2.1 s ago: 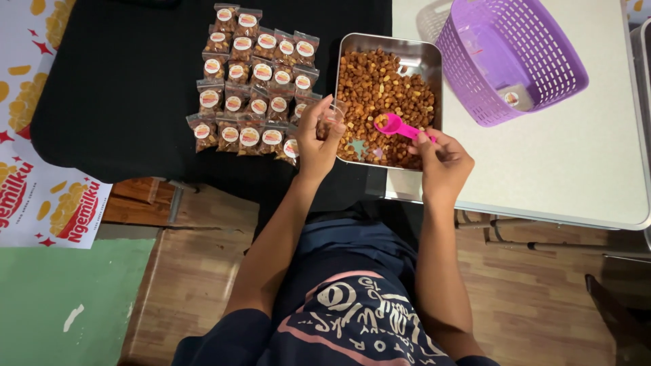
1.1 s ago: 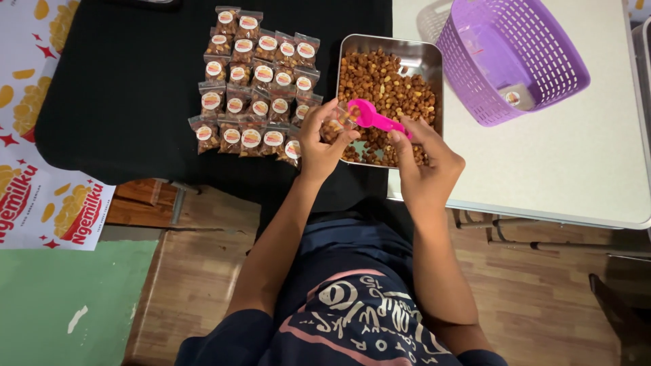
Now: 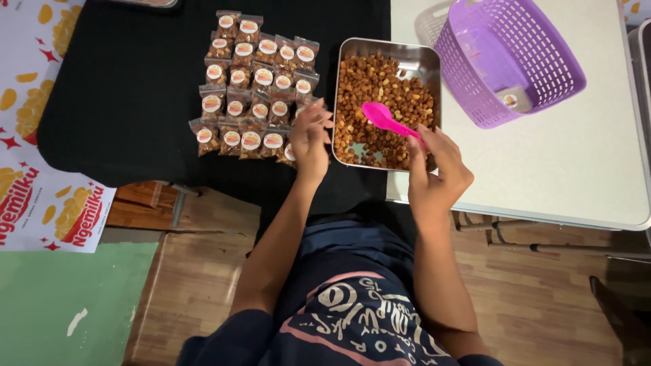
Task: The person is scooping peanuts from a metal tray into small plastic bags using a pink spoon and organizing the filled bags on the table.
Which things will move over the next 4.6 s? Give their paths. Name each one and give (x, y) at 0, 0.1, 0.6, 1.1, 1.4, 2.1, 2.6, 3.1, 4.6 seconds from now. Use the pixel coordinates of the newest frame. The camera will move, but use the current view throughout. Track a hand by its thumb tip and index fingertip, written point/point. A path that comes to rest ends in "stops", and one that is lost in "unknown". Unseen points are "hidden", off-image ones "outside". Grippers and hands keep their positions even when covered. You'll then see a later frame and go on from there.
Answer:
pink plastic spoon: (392, 123) (394, 125) (395, 135) (404, 142) (419, 139) (426, 119) (419, 120) (417, 123) (407, 124)
small clear zip bag: (313, 124) (303, 124) (289, 124) (308, 129) (316, 131) (318, 135) (325, 135) stops
left hand: (313, 123)/(320, 107) (312, 123)/(320, 125) (310, 124)/(301, 110) (315, 133)/(300, 105) (332, 142)/(308, 114) (330, 139)/(316, 118) (339, 144)/(317, 117) (339, 144)/(321, 120) (341, 144)/(323, 120)
right hand: (414, 136)/(418, 129) (415, 139)/(421, 131) (413, 142)/(422, 133) (417, 145)/(425, 135) (425, 141)/(436, 133) (434, 130)/(438, 122) (425, 132)/(424, 123) (429, 133)/(424, 131) (428, 133)/(427, 127)

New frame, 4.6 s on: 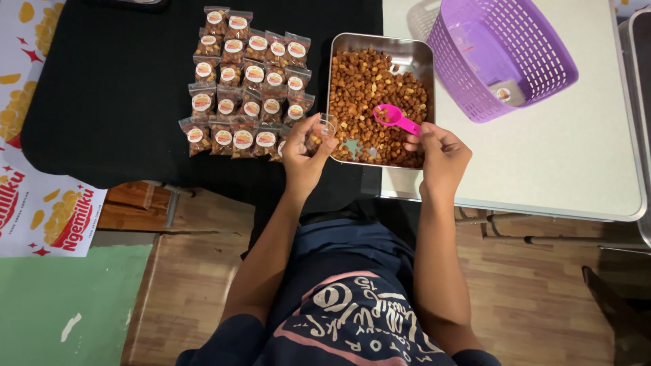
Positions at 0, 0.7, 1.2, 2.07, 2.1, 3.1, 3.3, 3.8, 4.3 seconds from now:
pink plastic spoon: (401, 121) (364, 127) (355, 133) (390, 126) (393, 127) (408, 127) (404, 125) stops
right hand: (422, 131)/(421, 125) (383, 138)/(387, 125) (370, 146)/(368, 137) (405, 141)/(408, 131) (407, 140)/(411, 130) (404, 127)/(413, 127) (399, 128)/(403, 125) (408, 129)/(406, 129) (416, 131)/(412, 126)

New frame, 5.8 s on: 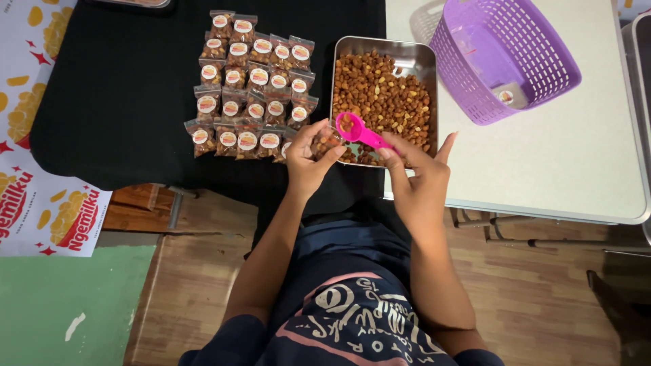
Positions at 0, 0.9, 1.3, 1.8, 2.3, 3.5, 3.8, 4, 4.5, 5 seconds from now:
pink plastic spoon: (367, 136) (386, 132) (418, 138) (408, 146) (409, 153) (405, 157) stops
small clear zip bag: (325, 140) (326, 141) (332, 150) (353, 157) (363, 161) (367, 154) stops
left hand: (346, 150)/(327, 121) (329, 145)/(321, 123) (340, 148)/(331, 134) (365, 149)/(357, 137) (379, 154)/(372, 145) (372, 144)/(371, 144) (368, 140)/(373, 144) (364, 136)/(370, 138) (369, 143)/(366, 145) (382, 163)/(376, 133)
right hand: (382, 149)/(381, 136) (408, 146)/(409, 131) (441, 142)/(440, 139) (436, 144)/(439, 151) (415, 147)/(423, 135) (370, 147)/(372, 141) (374, 147)/(375, 142) (372, 148)/(375, 143) (364, 151)/(368, 143) (379, 144)/(378, 142)

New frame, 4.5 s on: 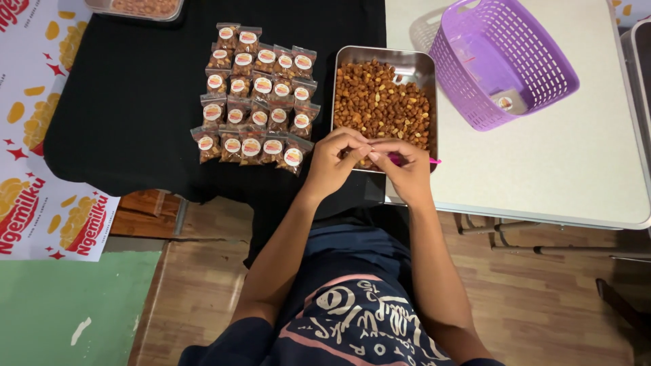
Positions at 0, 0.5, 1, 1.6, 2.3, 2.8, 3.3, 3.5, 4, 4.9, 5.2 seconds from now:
small clear zip bag: (365, 158) (364, 155) (362, 158) (363, 160) (367, 149) (365, 145) (362, 146) (361, 144) (278, 38) (277, 33) (274, 34)
left hand: (370, 146)/(366, 149) (382, 167)/(376, 137) (379, 166)/(376, 140) (373, 164)/(380, 140) (376, 161)/(373, 132) (373, 154)/(364, 132) (364, 149)/(359, 134) (368, 154)/(357, 135) (287, 46)/(270, 31) (282, 45)/(276, 51) (274, 48)/(277, 55)
right hand: (365, 154)/(368, 146) (379, 147)/(379, 146) (374, 156)/(376, 151) (371, 158)/(373, 150) (383, 148)/(382, 143) (376, 151)/(377, 144) (351, 165)/(360, 145) (359, 164)/(366, 143) (363, 157)/(367, 145) stops

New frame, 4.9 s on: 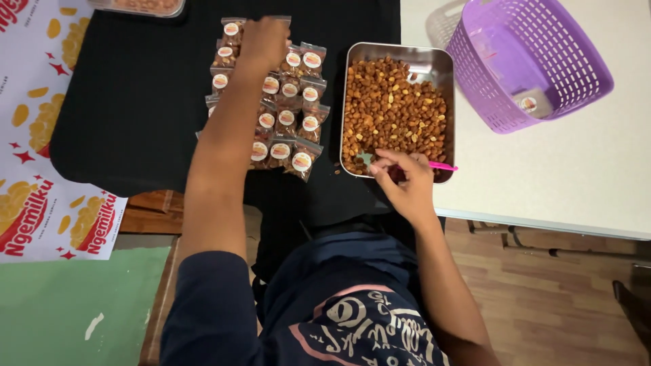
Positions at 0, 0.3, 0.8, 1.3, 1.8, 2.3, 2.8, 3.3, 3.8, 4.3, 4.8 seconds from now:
small clear zip bag: hidden hidden hidden hidden hidden (504, 82) (505, 76) (438, 91) (379, 163) (376, 163) (373, 162)
left hand: (288, 41)/(281, 47) (279, 44)/(282, 51) (372, 131)/(372, 119) (365, 156)/(365, 150) (366, 158)/(368, 149) (367, 158)/(370, 151) (369, 158)/(371, 151) (378, 163)/(364, 134) (371, 163)/(379, 153) (375, 164)/(370, 164) (372, 164)/(365, 167)
right hand: (372, 167)/(376, 155) (372, 168)/(377, 156) (364, 168)/(368, 152) (398, 152)/(399, 146) (521, 98)/(515, 80) (521, 96)/(504, 95) (533, 72)/(518, 79) (464, 106)/(460, 102) (379, 162)/(378, 151) (377, 164)/(393, 159) (379, 168)/(381, 163)

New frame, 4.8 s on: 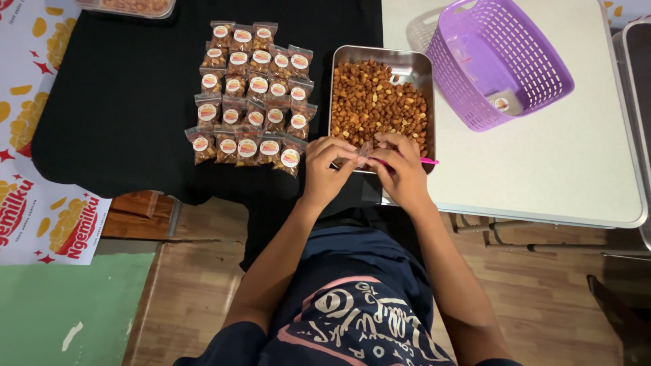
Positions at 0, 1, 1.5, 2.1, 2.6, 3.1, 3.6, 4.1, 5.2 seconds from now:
pink plastic spoon: (403, 161) (403, 161) (403, 161) (403, 161) (403, 161) (403, 161) (403, 158) (407, 150) (390, 156)
small clear zip bag: (363, 155) (355, 156) (359, 157) (359, 158) (361, 155) (354, 152) (333, 147) stops
left hand: (362, 156)/(356, 159) (367, 160)/(361, 136) (377, 169)/(364, 132) (374, 160)/(370, 138) (374, 158)/(369, 137) (372, 159)/(359, 131) (339, 154)/(334, 124) (342, 145)/(318, 119) (352, 144)/(331, 125)
right hand: (368, 160)/(370, 155) (369, 162)/(357, 153) (374, 162)/(358, 149) (373, 165)/(361, 154) (366, 170)/(359, 162) (388, 151)/(387, 136) (421, 165)/(421, 160) (427, 158)/(420, 154) (394, 168)/(390, 162)

